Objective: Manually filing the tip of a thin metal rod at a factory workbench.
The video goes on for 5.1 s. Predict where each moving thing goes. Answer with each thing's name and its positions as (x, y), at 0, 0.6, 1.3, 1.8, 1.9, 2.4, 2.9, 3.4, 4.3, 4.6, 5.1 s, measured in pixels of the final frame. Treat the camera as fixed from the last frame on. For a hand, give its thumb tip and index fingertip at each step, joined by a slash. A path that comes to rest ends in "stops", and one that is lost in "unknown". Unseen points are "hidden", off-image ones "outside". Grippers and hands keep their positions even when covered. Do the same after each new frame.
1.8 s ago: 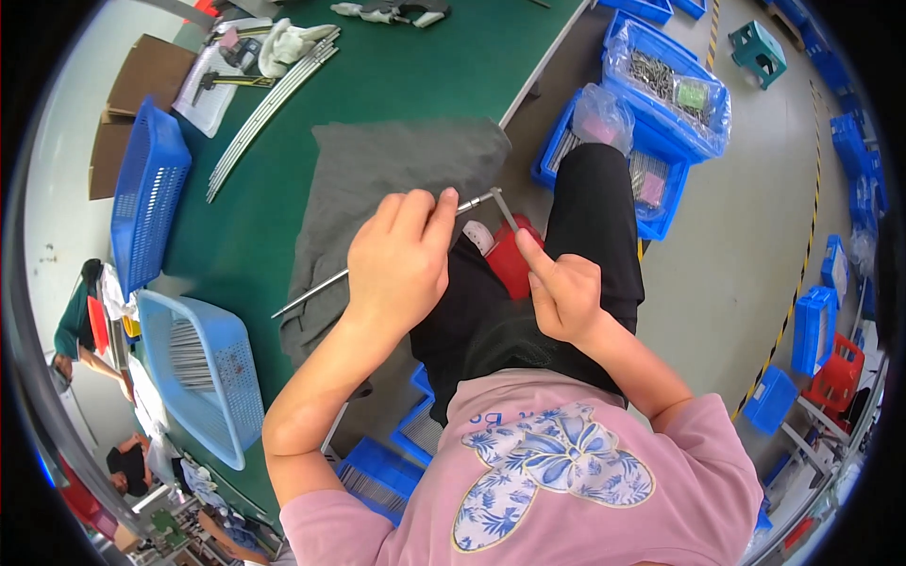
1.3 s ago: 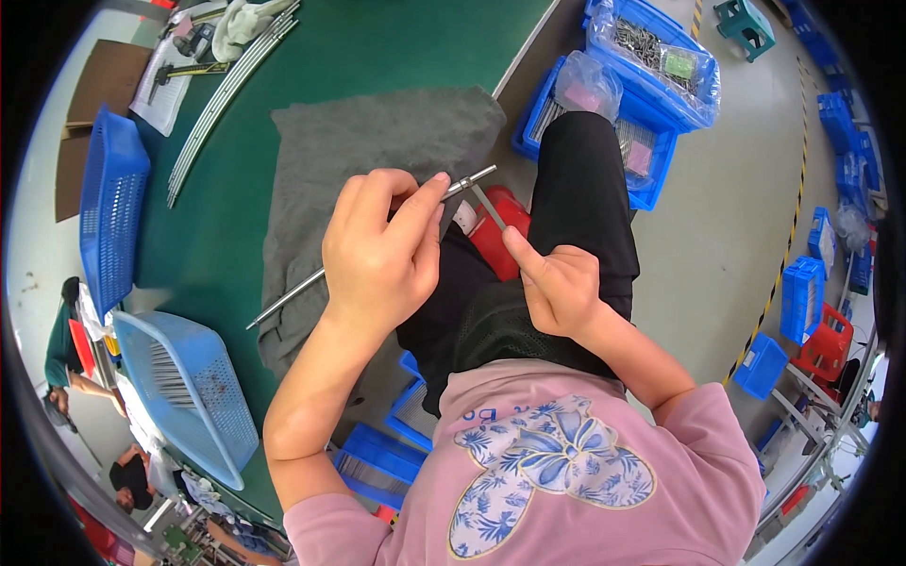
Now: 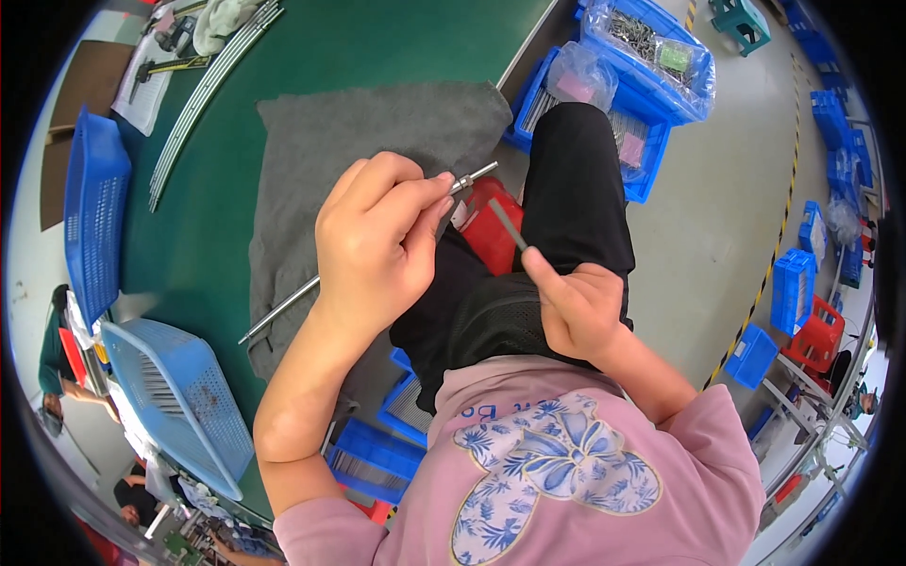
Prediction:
thin steel rod with collar: (362, 250) (358, 253) (359, 256) (336, 268) (352, 259) (389, 200) (373, 238) (365, 256) stops
small flat metal file: (511, 231) (454, 163) (434, 208) (470, 195) (477, 193) (482, 191) (488, 188) (495, 184) (495, 203) (492, 199) (463, 154)
left hand: (438, 203)/(443, 188) (435, 204)/(439, 189) (399, 212)/(400, 209) (408, 214)/(412, 203) (444, 205)/(447, 191) (511, 153)/(493, 155) (488, 182)/(485, 178) (456, 200)/(453, 194) (443, 204)/(439, 198) (443, 204)/(441, 196) (439, 200)/(434, 193)
right hand: (548, 290)/(521, 251) (501, 244)/(468, 197) (476, 261)/(452, 224) (440, 219)/(418, 167) (485, 237)/(471, 203) (528, 129)/(520, 90) (529, 200)/(518, 160) (533, 256)/(503, 205) (523, 265)/(494, 221) (509, 238)/(485, 211) (498, 226)/(468, 189)

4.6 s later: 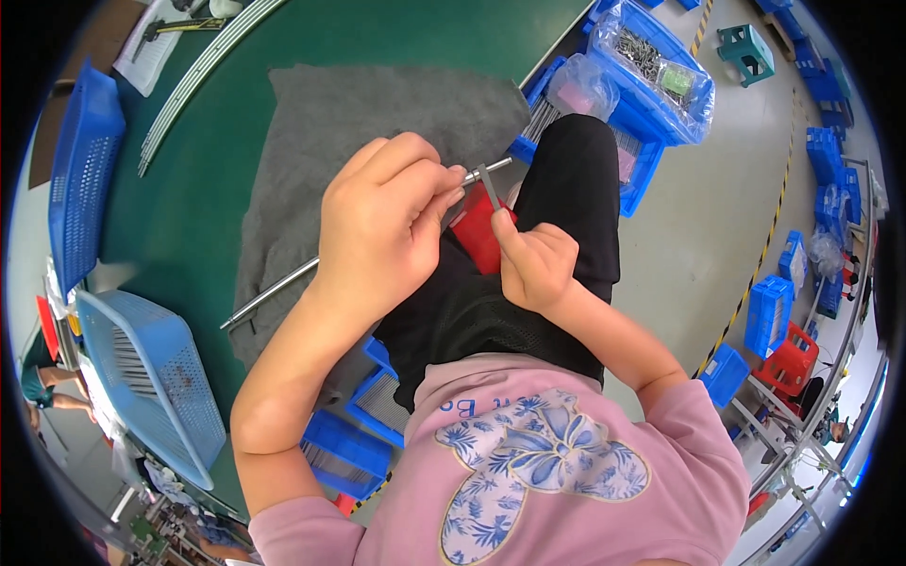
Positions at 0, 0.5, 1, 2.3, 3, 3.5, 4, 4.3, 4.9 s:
small flat metal file: (493, 194) (469, 146) (453, 118) (484, 174) (482, 153) (496, 191) (464, 129) (451, 123) (531, 214)
left hand: (447, 193)/(448, 183) (443, 188)/(441, 180) (445, 187)/(442, 179) (448, 188)/(443, 182) (449, 180)/(449, 174) (446, 189)/(442, 183) (438, 184)/(435, 180) (436, 184)/(433, 180) (441, 177)/(433, 172)
right hand: (503, 234)/(486, 204) (494, 221)/(472, 180) (505, 209)/(468, 149) (490, 216)/(474, 188) (526, 240)/(491, 188) (527, 270)/(502, 222) (491, 211)/(465, 169) (484, 210)/(459, 162) (542, 268)/(540, 237)

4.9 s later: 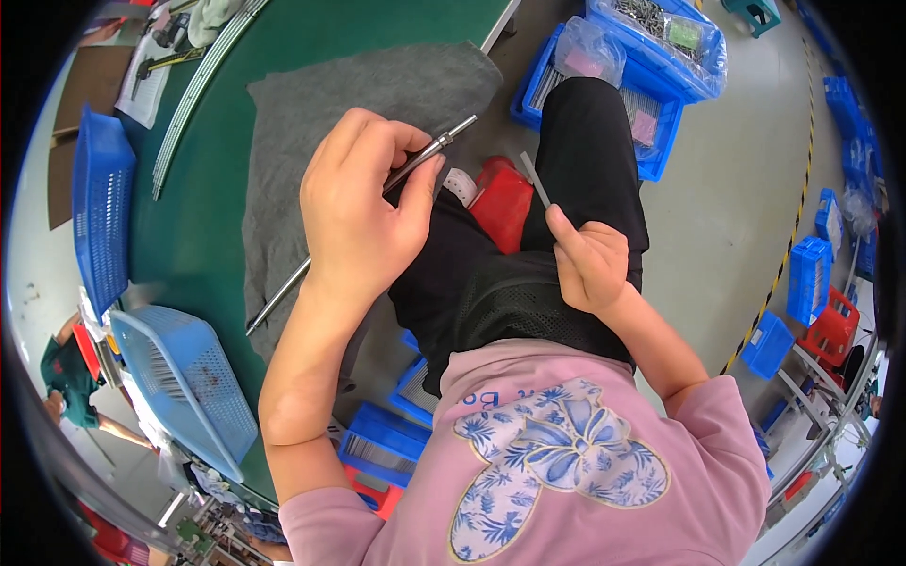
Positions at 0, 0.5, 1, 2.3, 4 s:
small flat metal file: (538, 187) (534, 182) (515, 183) (490, 165) (482, 159)
right hand: (559, 242)/(549, 209) (552, 236)/(542, 204) (543, 239)/(526, 204) (540, 224)/(495, 178) (507, 198)/(475, 173)

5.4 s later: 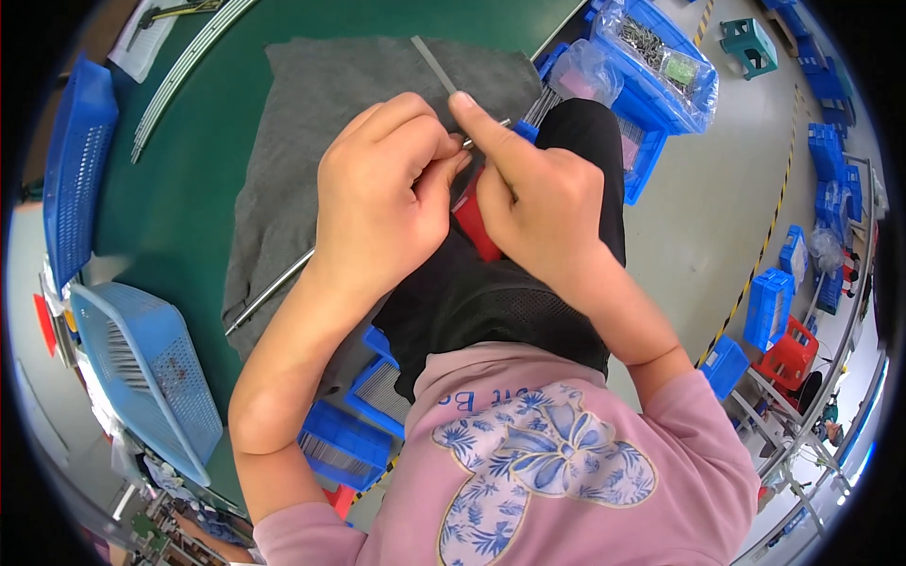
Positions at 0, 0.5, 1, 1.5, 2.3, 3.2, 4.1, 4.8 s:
thin steel rod with collar: (361, 216) (365, 219) (360, 219) (361, 219) (366, 220) (364, 212) (361, 210) (220, 157)
small flat metal file: (439, 72) (492, 152) (481, 135) (452, 86) (491, 144) (478, 156) (521, 183) (518, 142)
left hand: (452, 162)/(439, 160) (460, 164)/(448, 163) (448, 162)/(438, 164) (452, 164)/(441, 165) (460, 156)/(445, 156) (448, 163)/(436, 161) (439, 164)/(434, 156) (36, 240)/(48, 213)
right hand: (498, 178)/(461, 114) (542, 230)/(503, 179) (494, 184)/(472, 159) (507, 178)/(468, 126) (530, 229)/(499, 171) (512, 220)/(488, 175) (533, 250)/(531, 209) (480, 205)/(488, 162)

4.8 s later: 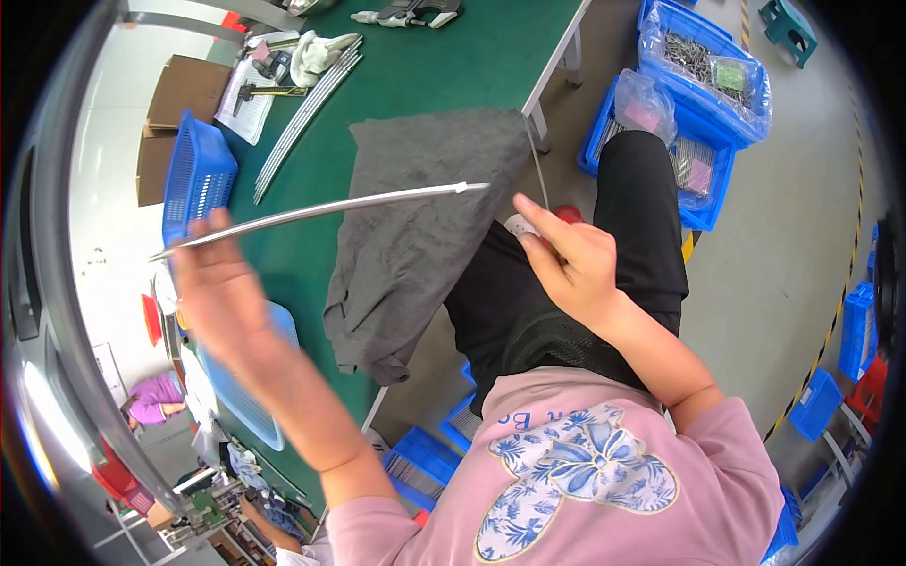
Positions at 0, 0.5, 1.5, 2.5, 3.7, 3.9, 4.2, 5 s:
thin steel rod with collar: (323, 208) (397, 246) (398, 251) (411, 250) (423, 251) stops
small flat metal file: (542, 181) (538, 179) (544, 127) (539, 189) (521, 193) (516, 186) (528, 199) (528, 174)
left hand: (172, 249)/(184, 233) (284, 266)/(296, 255) (478, 219)/(466, 211) (470, 208)/(462, 200) (488, 205)/(483, 199) stops
right hand: (522, 238)/(514, 201) (508, 220)/(519, 224) (529, 170)/(527, 191) (547, 234)/(549, 207) (561, 252)/(528, 217) (558, 249)/(526, 215) (552, 245)/(524, 217) (535, 217)/(515, 195)

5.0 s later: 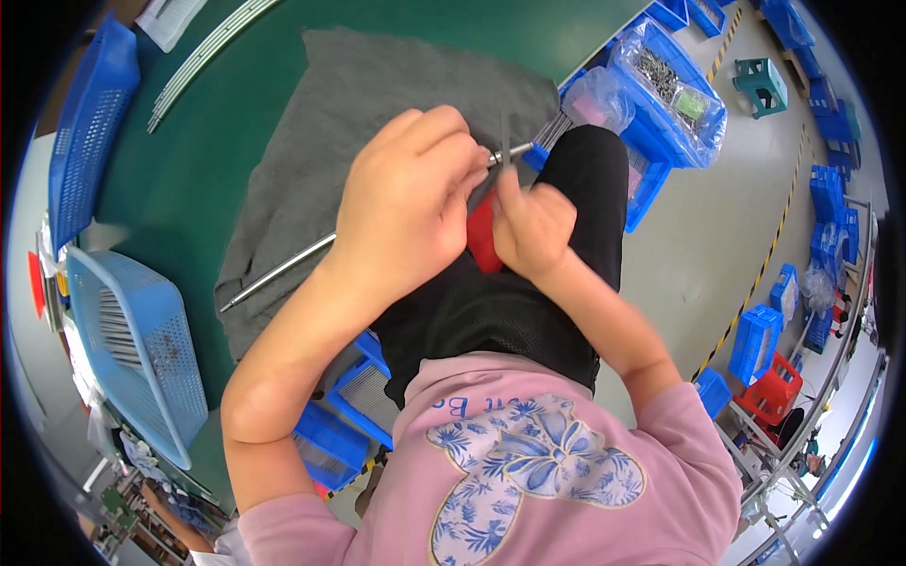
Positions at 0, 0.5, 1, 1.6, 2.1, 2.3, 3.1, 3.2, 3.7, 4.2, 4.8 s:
small flat metal file: (505, 144) (483, 104) (509, 161) (499, 144) (503, 169) (486, 111) (523, 205) (534, 210) (512, 177) (542, 161) (506, 180)
left hand: (470, 170)/(469, 169) (469, 169)/(471, 166) (473, 172)/(472, 168) (466, 167)/(467, 165) (466, 167)/(467, 165) (463, 169)/(463, 163) (456, 166)/(459, 162) (456, 166)/(457, 160) (452, 163)/(462, 151) (460, 172)/(462, 166) (454, 167)/(455, 155)
right hand: (494, 192)/(489, 165) (519, 192)/(494, 144) (531, 236)/(514, 193) (530, 224)/(509, 179) (512, 218)/(499, 185) (504, 198)/(486, 161) (536, 255)/(528, 227) (546, 262)/(540, 235) (538, 252)/(524, 211) (546, 238)/(547, 195) (532, 262)/(519, 216)

